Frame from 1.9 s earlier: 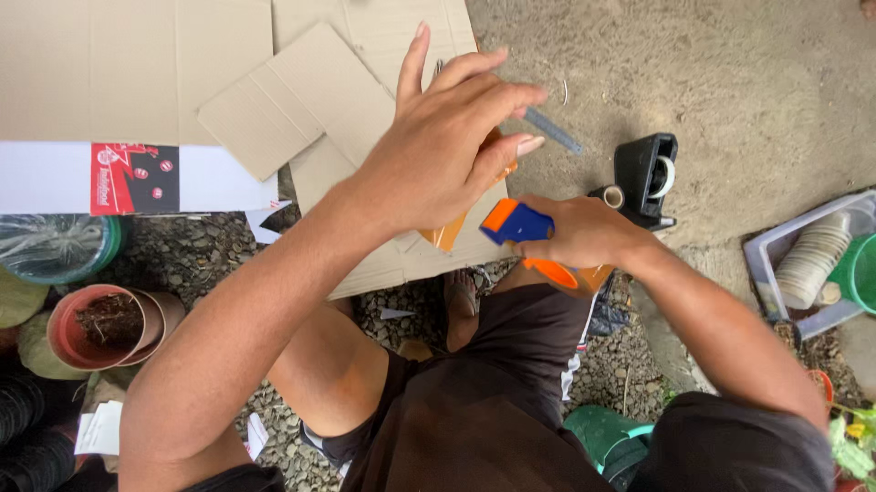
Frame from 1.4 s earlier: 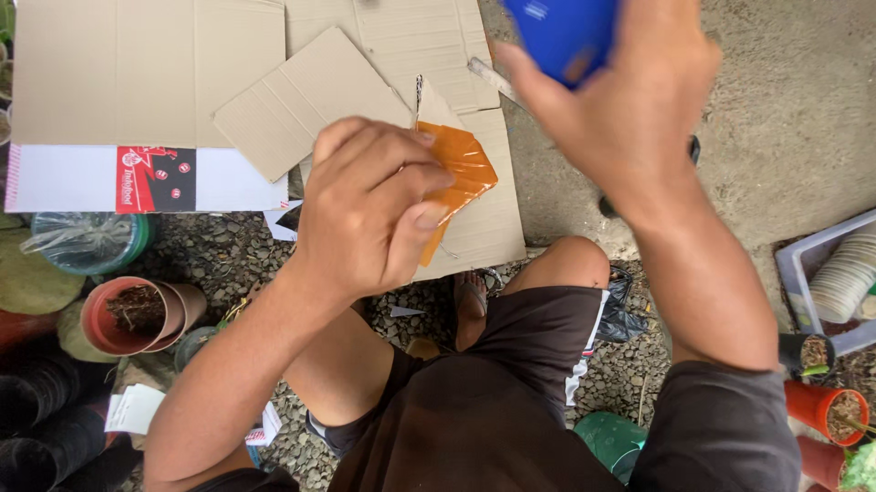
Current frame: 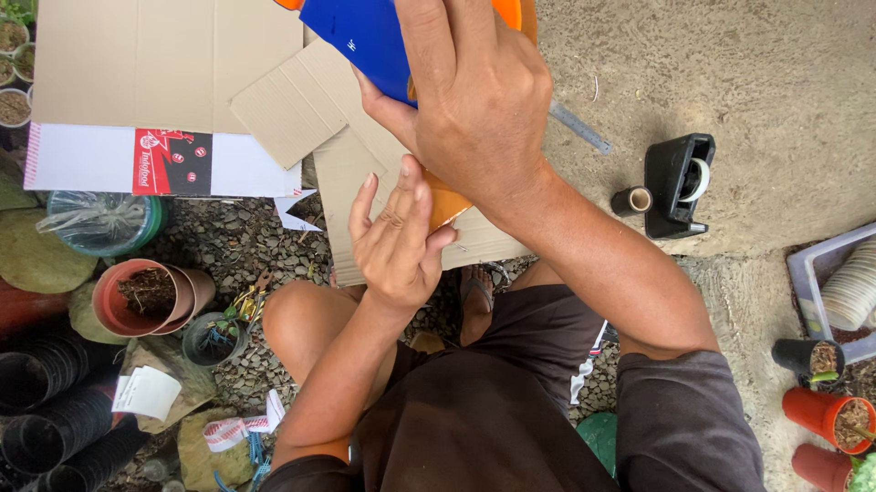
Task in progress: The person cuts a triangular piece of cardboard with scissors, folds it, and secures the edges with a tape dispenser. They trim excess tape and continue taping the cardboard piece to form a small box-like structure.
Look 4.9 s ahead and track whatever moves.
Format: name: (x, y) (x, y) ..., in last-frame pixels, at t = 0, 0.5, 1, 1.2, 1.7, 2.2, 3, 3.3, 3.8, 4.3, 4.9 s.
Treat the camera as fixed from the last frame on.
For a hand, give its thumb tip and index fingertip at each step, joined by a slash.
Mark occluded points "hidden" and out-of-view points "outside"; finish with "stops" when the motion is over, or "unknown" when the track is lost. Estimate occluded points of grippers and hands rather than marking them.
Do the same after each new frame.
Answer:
orange and blue tape dispenser: (383, 41) (387, 45) (392, 51) (384, 47) (475, 37) (620, 82) (601, 268) (592, 307) (596, 248) (629, 72) (626, 75)
long triangular taped cardboard box: (441, 202) (442, 205) (445, 208) (438, 206) (447, 180) (457, 151) stops
left hand: (457, 227)/(424, 179) (420, 242)/(420, 185) (418, 217)/(402, 146) (408, 276)/(376, 132) (464, 225)/(400, 108) (480, 214)/(407, 114) (465, 310)/(455, 210) (471, 339)/(522, 325) (458, 226)/(472, 218) (401, 69)/(406, 75) (407, 80)/(363, 5)
right hand: (382, 84)/outside (389, 84)/outside (397, 92)/outside (384, 81)/outside (424, 59)/outside (605, 101)/(664, 49) (609, 304)/(644, 222) (609, 338)/(638, 268) (603, 286)/(615, 196) (645, 142)/(615, 26) (646, 141)/(607, 39)

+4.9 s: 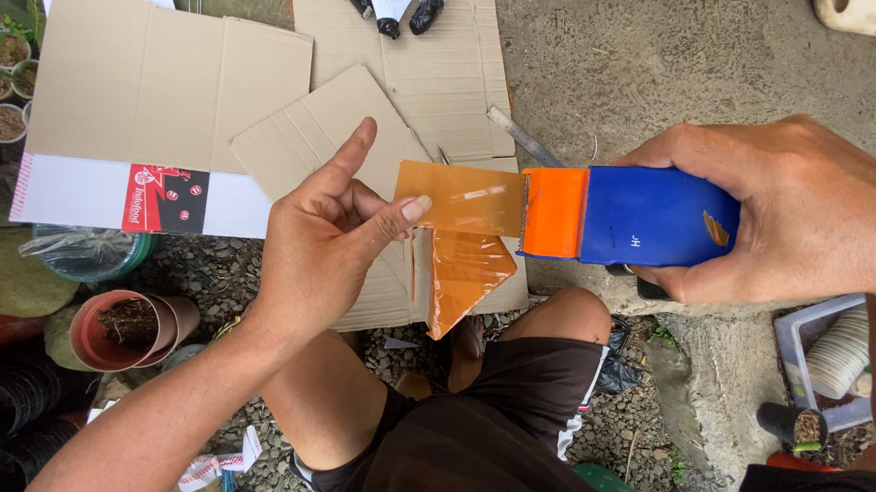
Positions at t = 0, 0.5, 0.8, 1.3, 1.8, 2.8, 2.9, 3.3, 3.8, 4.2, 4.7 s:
orange and blue tape dispenser: (632, 215) (599, 206) (597, 214) (593, 221) (589, 229) (573, 211) (576, 203) (595, 235) (554, 258) (593, 226) (527, 214)
long triangular taped cardboard box: (461, 267) (461, 267) (461, 267) (461, 267) (455, 276) (460, 273) (461, 268) (471, 274) (474, 282) (474, 294) (417, 315)
left hand: (415, 211)/(374, 129) (418, 197)/(386, 135) (413, 210)/(359, 151) (400, 308)/(414, 215) (460, 218)/(443, 154) (447, 212)/(434, 164) (445, 208)/(433, 161) (457, 216)/(440, 172) (474, 224)/(453, 177) (467, 230)/(447, 179) (406, 258)/(388, 199)
right hand: (650, 282)/(615, 176) (620, 270)/(590, 174) (625, 276)/(591, 180) (618, 282)/(583, 187) (600, 297)/(575, 177) (551, 274)/(549, 184) (542, 280)/(548, 193) (545, 290)/(563, 204) (552, 287)/(598, 245) (583, 296)/(610, 260) (483, 217)/(511, 174)

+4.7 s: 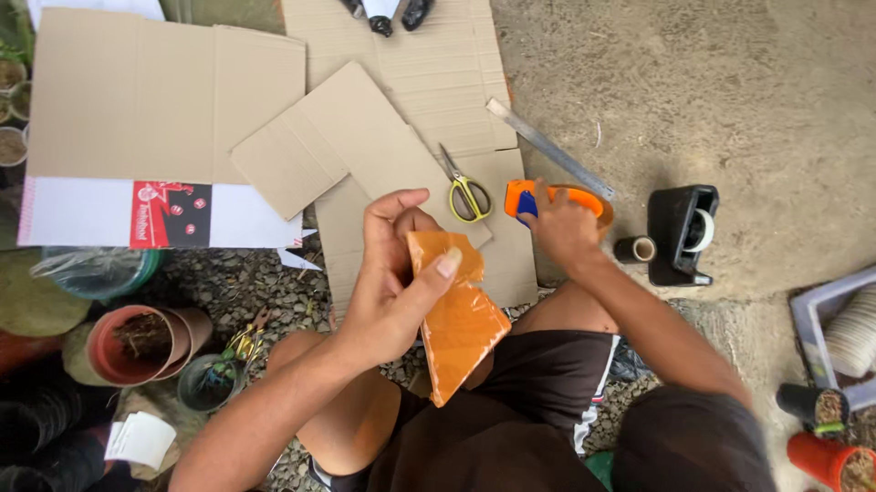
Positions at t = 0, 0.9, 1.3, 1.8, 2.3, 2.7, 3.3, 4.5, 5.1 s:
orange and blue tape dispenser: (554, 205) (519, 244) stops
long triangular taped cardboard box: (456, 317) (426, 384) (431, 392) (432, 380) (441, 382) (444, 369) (461, 370) (457, 353) (463, 367)
left hand: (447, 260)/(424, 199) (433, 425)/(400, 338) (432, 423)/(393, 353) (439, 408)/(390, 333) (433, 441)/(394, 307) (419, 368)/(392, 283) (432, 325)/(453, 307) (483, 461)/(424, 341) (433, 320)/(439, 314)
right hand: (509, 210)/(535, 164) (458, 411)/(462, 391) (469, 431)/(497, 434) (453, 404)/(475, 398) (474, 476)/(480, 398) (456, 405)/(467, 350) (472, 361)/(476, 323) (471, 338)/(446, 302) (477, 351)/(458, 326)

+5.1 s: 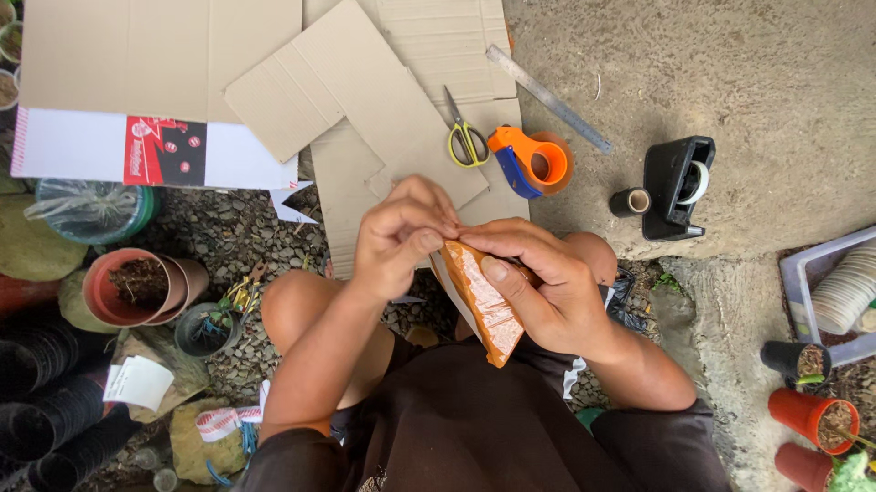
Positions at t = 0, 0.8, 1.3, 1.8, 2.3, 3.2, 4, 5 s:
long triangular taped cardboard box: (472, 291) (478, 310) (478, 253) (436, 191) (392, 204) (383, 224) (398, 206) (378, 170)
left hand: (443, 239)/(448, 235) (464, 264)/(458, 261) (480, 375)/(444, 217) (424, 239)/(407, 178) (350, 226)/(349, 190) (378, 270)/(289, 158) (407, 230)/(306, 146) (389, 200)/(303, 144)
right hand: (489, 267)/(469, 241) (486, 292)/(469, 273) (514, 210)/(473, 178) (480, 157)/(467, 111) (449, 175)/(458, 121) (444, 193)/(451, 141) (431, 210)/(448, 158) (420, 181)/(418, 171)

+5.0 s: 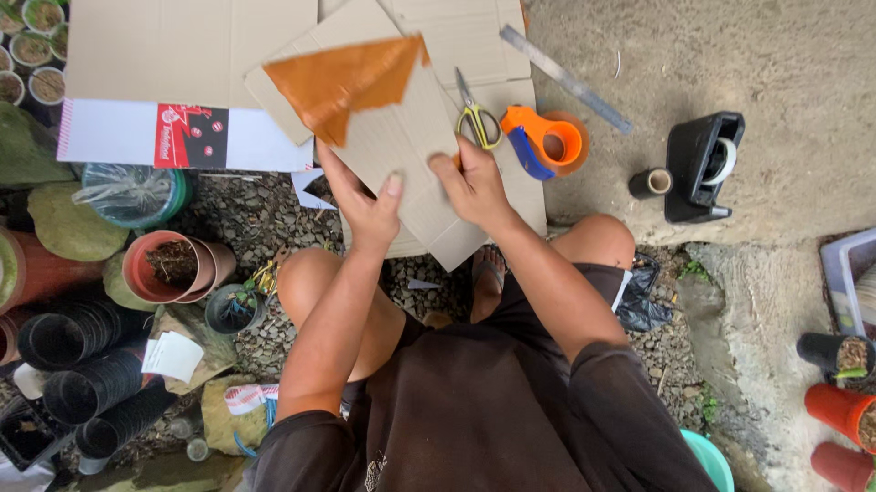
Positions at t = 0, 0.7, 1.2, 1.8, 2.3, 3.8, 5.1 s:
long triangular taped cardboard box: (390, 144) (325, 161) (345, 134) (426, 178) (417, 174) (426, 251) (225, 270)
left hand: (400, 172)/(316, 117) (254, 172)/(272, 131) (405, 194)/(333, 171) (441, 318)/(408, 186) (485, 312)/(387, 224) (473, 350)/(440, 302) (278, 286)/(264, 268)
right hand: (434, 156)/(432, 146) (503, 232)/(497, 209) (468, 240)/(453, 212) (480, 270)/(438, 305) (471, 330)/(499, 246) (494, 297)/(481, 281) (434, 243)/(435, 220)

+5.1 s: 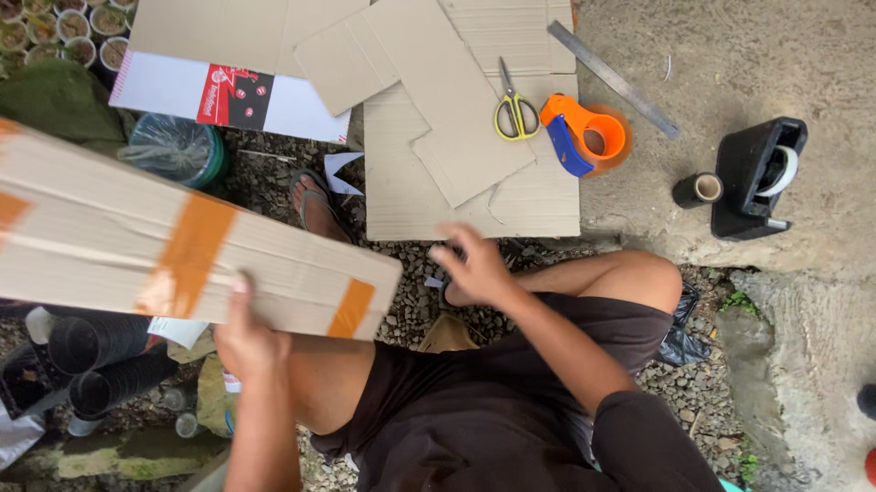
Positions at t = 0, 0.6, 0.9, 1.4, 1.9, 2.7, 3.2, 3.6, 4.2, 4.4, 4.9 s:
long triangular taped cardboard box: (185, 249) (179, 216) (159, 213) (182, 242) (171, 230) (166, 205) (261, 66) (254, 76) (238, 99) (253, 96) (396, 96)
notched flat cardboard piece: (431, 68) (431, 55) (427, 22) (437, 106) (428, 98) (541, 185) (491, 176) (512, 145) (422, 98) (420, 113) (445, 100)
left hand: (242, 275)/(235, 255) (221, 238)/(225, 214) (208, 233)/(208, 212) (190, 256)/(195, 231) (201, 249)/(205, 224) (182, 218)/(172, 196) (302, 46)/(263, 33) (305, 75)/(280, 62) (257, 94)/(240, 87) (285, 83)/(269, 79) (391, 64)/(338, 56)
right hand: (434, 252)/(440, 227) (460, 202)/(470, 151) (447, 165)/(444, 137) (452, 247)/(452, 234) (468, 189)/(498, 181) (676, 232)/(674, 217) (576, 281)/(577, 272) (641, 191)/(645, 178) (465, 95)/(486, 71) (429, 141)/(458, 126) (443, 172)/(463, 83)

